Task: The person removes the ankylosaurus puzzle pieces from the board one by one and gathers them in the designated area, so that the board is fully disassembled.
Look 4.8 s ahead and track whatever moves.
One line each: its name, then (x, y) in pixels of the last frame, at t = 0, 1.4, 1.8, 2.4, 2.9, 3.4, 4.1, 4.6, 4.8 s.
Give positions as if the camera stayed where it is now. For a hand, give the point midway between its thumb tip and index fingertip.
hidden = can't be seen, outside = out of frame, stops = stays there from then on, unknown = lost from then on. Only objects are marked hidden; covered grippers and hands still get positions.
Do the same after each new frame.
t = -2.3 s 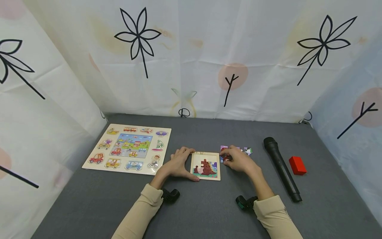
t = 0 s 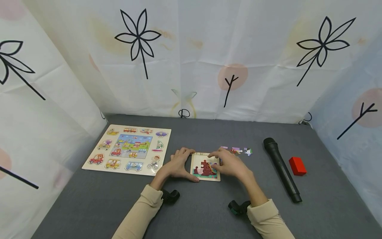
dark red puzzle piece: (205, 165) (206, 165) (206, 165) (205, 164) (205, 163) (205, 163) (205, 163) (209, 161) (213, 159)
right hand: (210, 163) (202, 168) (202, 168) (202, 168) (202, 168) (202, 167) (203, 167) (206, 162) (210, 161)

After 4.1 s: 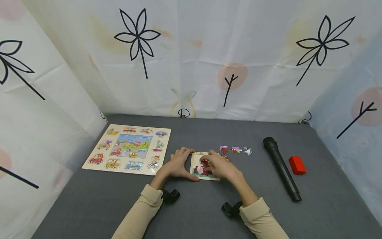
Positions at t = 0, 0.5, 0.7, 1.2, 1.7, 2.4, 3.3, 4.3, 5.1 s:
dark red puzzle piece: (205, 163) (208, 160) (213, 159) (228, 157) (236, 158) stops
right hand: (203, 166) (206, 162) (210, 160) (226, 159) (234, 160) (235, 159) (233, 159) (209, 165) (208, 169)

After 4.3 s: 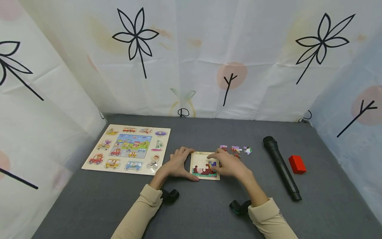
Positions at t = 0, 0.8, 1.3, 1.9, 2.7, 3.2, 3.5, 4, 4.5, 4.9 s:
blue and purple puzzle piece: (213, 164) (213, 164) (213, 164) (212, 163) (218, 161) (230, 159) (241, 160) (248, 160) stops
right hand: (209, 165) (208, 169) (209, 169) (209, 168) (214, 165) (227, 162) (238, 164) (245, 163) stops

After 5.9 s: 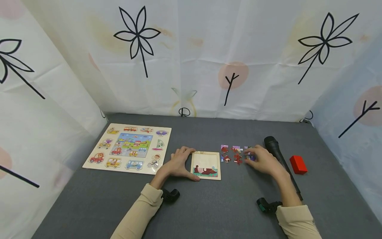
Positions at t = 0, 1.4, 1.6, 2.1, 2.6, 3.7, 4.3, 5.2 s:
green and red corner puzzle piece: (197, 171) (197, 171) (197, 171) (196, 171) (196, 171) (197, 169) (214, 166) (226, 168)
right hand: (244, 159) (198, 169) (196, 170) (195, 173) (195, 176) (196, 172) (213, 169) (223, 171)

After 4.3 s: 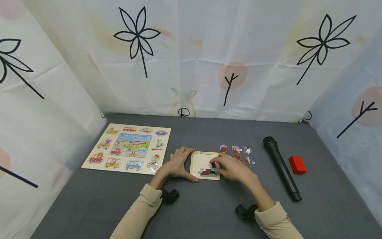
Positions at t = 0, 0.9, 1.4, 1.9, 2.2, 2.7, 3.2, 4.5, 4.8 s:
green and red corner puzzle piece: (214, 166) (225, 168) stops
right hand: (212, 169) (223, 171) (223, 172) (221, 169) (216, 168) (205, 170) (201, 175) (202, 173) (206, 172)

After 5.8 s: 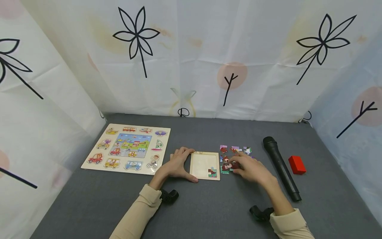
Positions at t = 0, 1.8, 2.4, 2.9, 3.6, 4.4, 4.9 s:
right hand: (229, 169) (230, 169) (217, 169) (209, 174) (209, 176) (209, 176) (213, 176)

